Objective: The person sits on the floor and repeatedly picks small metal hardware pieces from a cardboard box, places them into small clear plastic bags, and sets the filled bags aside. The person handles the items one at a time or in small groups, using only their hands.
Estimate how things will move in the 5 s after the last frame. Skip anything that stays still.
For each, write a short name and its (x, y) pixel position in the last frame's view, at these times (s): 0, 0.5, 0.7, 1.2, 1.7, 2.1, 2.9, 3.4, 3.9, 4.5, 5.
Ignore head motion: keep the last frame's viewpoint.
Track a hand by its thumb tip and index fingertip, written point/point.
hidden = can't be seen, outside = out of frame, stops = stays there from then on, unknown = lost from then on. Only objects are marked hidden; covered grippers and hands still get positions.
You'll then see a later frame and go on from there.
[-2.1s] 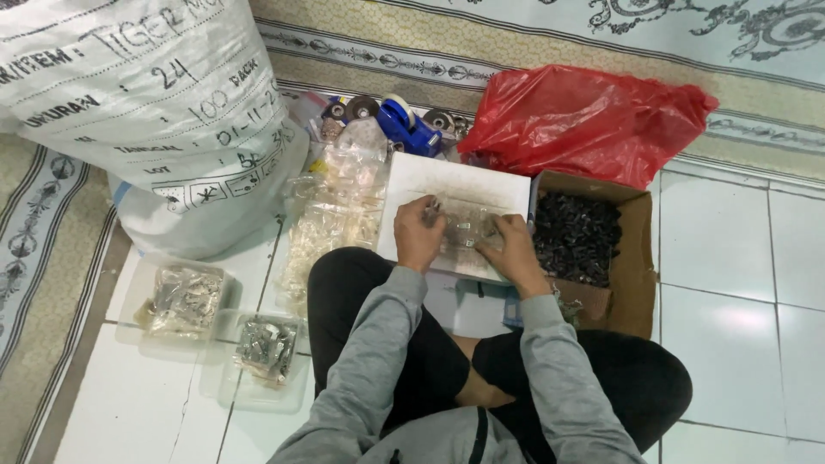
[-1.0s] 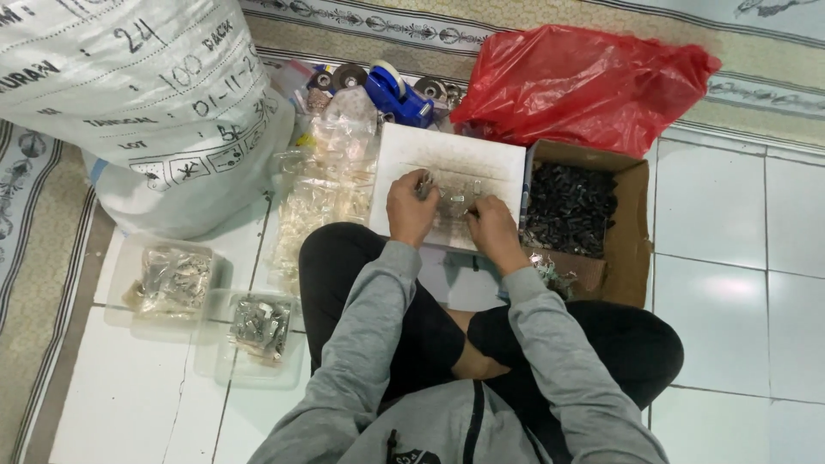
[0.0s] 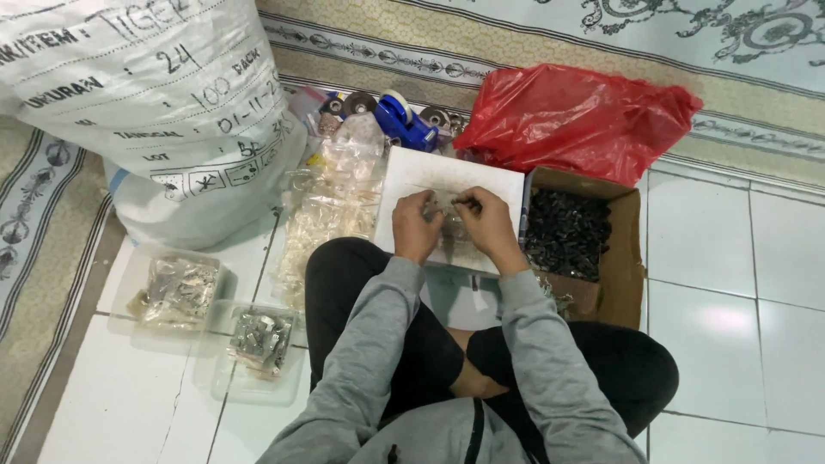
small clear plastic bag of metal pieces: (432, 208) (422, 206) (419, 208) (417, 202) (420, 204) (420, 205) (428, 207) (433, 205) (454, 212) (465, 228) (472, 230)
small silver metal clip: (459, 219) (459, 220) (458, 221) (447, 211) (437, 212) (435, 211) (435, 197) hidden hidden hidden hidden
left hand: (439, 215)/(430, 195) (431, 208)/(422, 194) (430, 207)/(420, 193) (426, 203)/(414, 189) (428, 204)/(417, 191) (428, 206)/(418, 192) (441, 208)/(431, 193) (437, 213)/(428, 191) (440, 201)/(439, 196) (457, 223)/(462, 209) (467, 221)/(468, 215)
right hand: (459, 205)/(458, 199) (452, 227)/(482, 210) (455, 223)/(466, 210) (448, 219)/(447, 208) (441, 220)/(438, 213) (441, 221)/(436, 214) (436, 192)/(439, 189) (441, 211)/(445, 189) (475, 200)/(470, 194) (480, 218)/(477, 213) (480, 227)/(481, 223)

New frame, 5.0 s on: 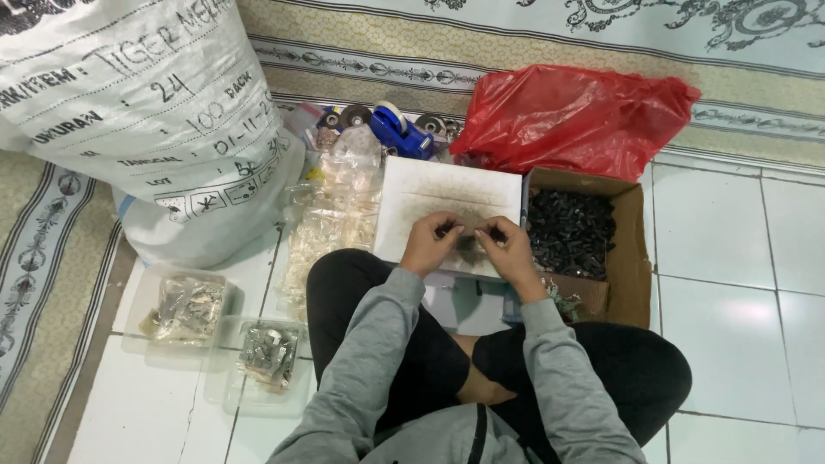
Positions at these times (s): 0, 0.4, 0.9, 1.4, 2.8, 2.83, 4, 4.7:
small clear plastic bag of metal pieces: (468, 236) (470, 238) (456, 240) (459, 236) (471, 234) (471, 235) (254, 353) (266, 353)
left hand: (462, 227)/(463, 221) (467, 232)/(468, 227) (439, 245)/(433, 236) (438, 233)/(437, 224) (460, 249)/(455, 224) (460, 247)/(455, 225) (252, 392)/(242, 367) (315, 316)/(308, 296)
right hand: (476, 233)/(477, 228) (475, 231)/(477, 230) (477, 233)/(486, 227) (472, 234)/(491, 212) (475, 241)/(483, 220) (476, 240)/(485, 221) (260, 367)/(242, 349) (356, 305)/(348, 294)

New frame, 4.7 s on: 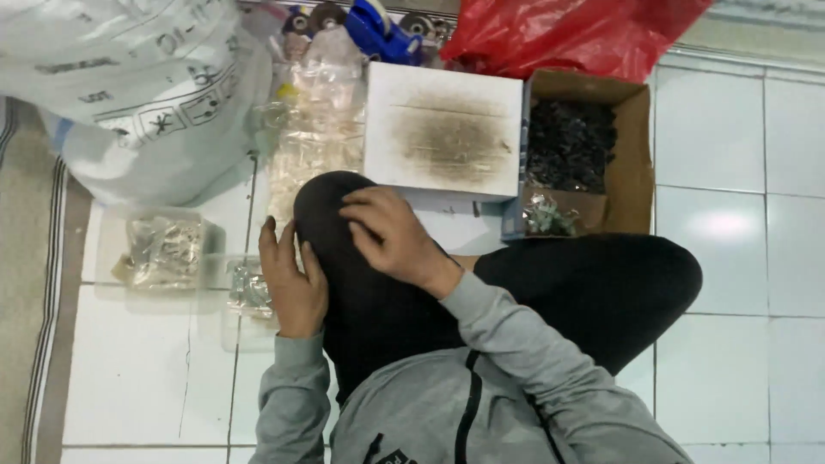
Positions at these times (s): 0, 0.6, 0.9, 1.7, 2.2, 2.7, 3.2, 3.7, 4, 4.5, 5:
small silver metal brackets: hidden hidden hidden hidden hidden hidden (546, 181) (492, 167) (472, 150) (454, 142) (456, 146)
left hand: (304, 242)/(292, 222) (481, 195)/(483, 187) (520, 197)/(527, 194) (511, 187)/(517, 183) (510, 189)/(515, 185) (507, 190)/(514, 186) (518, 178)/(520, 171) (490, 163)/(487, 156) (475, 142)/(472, 140) (457, 138)/(455, 126) (487, 148)/(490, 136)
right hand: (349, 224)/(338, 211) (575, 199)/(578, 194) (549, 216)/(572, 202) (546, 214)/(547, 222) (546, 206)/(543, 182) (548, 204)/(543, 206) (549, 184)/(552, 185) (495, 170)/(492, 159) (468, 154)/(470, 144) (465, 143)/(464, 136) (550, 175)/(545, 162)

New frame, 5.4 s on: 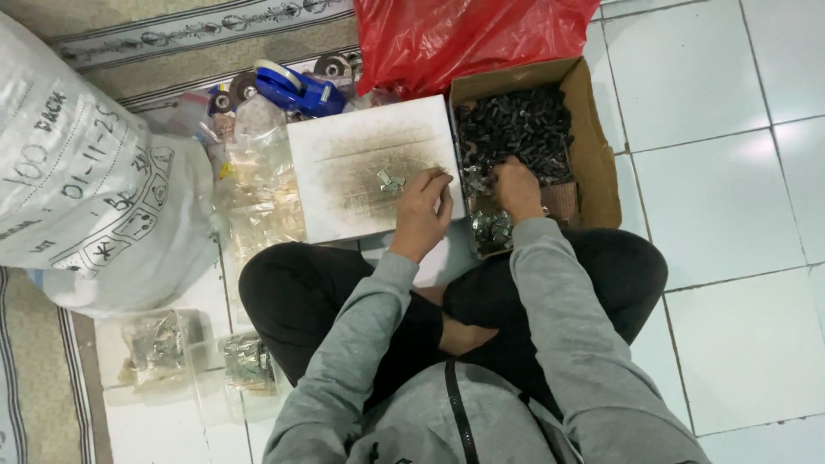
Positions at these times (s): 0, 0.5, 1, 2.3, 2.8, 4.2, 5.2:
small silver metal brackets: hidden (490, 162) (471, 158) (477, 162) (452, 182) (396, 174) (399, 179)
left hand: (446, 187)/(453, 178) (492, 155)/(490, 151) (474, 156)/(473, 143) (487, 159)/(482, 149) (458, 176)/(452, 167) (398, 177)/(392, 170) (430, 196)/(434, 190)
right hand: (499, 183)/(495, 177) (494, 165)/(492, 155) (487, 179)/(483, 176) (499, 179)/(497, 168) (490, 202)/(482, 195) (404, 175)/(402, 166) (505, 222)/(506, 222)

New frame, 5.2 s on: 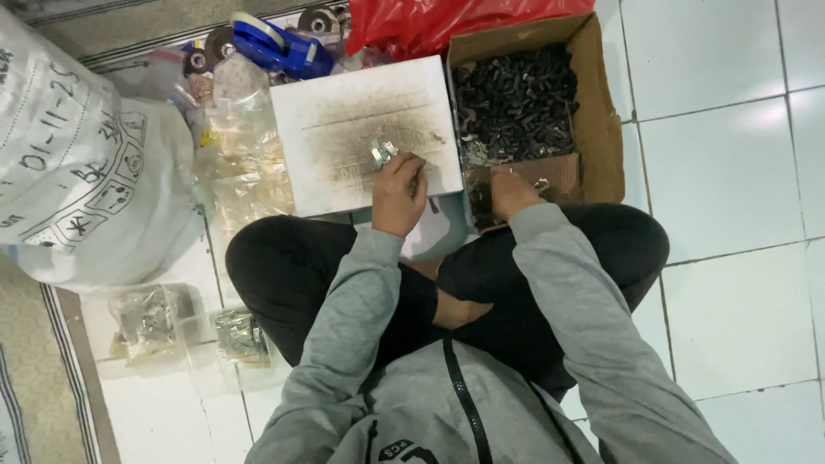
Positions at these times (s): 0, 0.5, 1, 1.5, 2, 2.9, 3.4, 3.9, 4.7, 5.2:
small silver metal brackets: hidden hidden hidden (481, 191) (494, 184) (498, 183) (441, 162) (387, 148) (392, 152) (392, 152)
left hand: (421, 170)/(424, 164) (426, 176)/(430, 169) (426, 176)/(430, 170) (461, 176)/(465, 167) (489, 172)/(489, 168) (499, 184)/(498, 175) (445, 168)/(439, 158) (373, 151)/(370, 132) (498, 186)/(508, 180) (456, 166)/(466, 159)
right hand: (500, 195)/(500, 195) (497, 192)/(495, 165) (494, 197)/(489, 192) (488, 193)/(496, 183) (504, 188)/(500, 178) (504, 188)/(504, 173) (450, 163)/(450, 151) (406, 145)/(392, 132) (514, 182)/(517, 188) (499, 191)/(502, 193)

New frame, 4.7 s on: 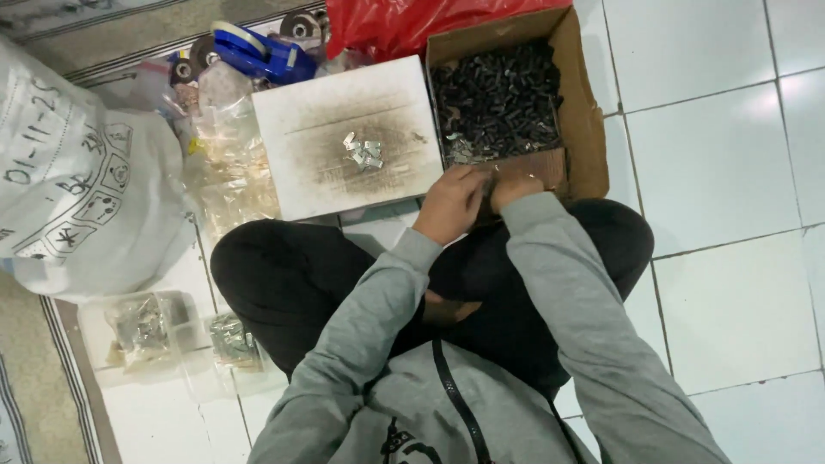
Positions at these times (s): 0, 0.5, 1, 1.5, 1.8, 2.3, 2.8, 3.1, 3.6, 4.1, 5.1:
small silver metal brackets: hidden hidden hidden hidden (464, 169) (473, 166) (427, 158) (367, 148) stops
left hand: (479, 187)/(489, 180) (434, 167)/(444, 160) (439, 173)/(448, 163) (443, 171)/(454, 164) (447, 166)/(453, 157) (474, 171)/(473, 157) (428, 161)/(428, 155) (365, 152)/(366, 144) (397, 168)/(398, 152) (478, 189)/(478, 196) (484, 178)/(483, 193)
right hand: (502, 181)/(506, 188) (487, 191)/(490, 193) (475, 171)/(467, 163) (481, 173)/(474, 169) (472, 170)/(477, 174) (476, 163)/(476, 161) (434, 157)/(433, 151) (375, 144)/(376, 140) (493, 154)/(488, 141) (512, 192)/(510, 198) (511, 185)/(516, 186)

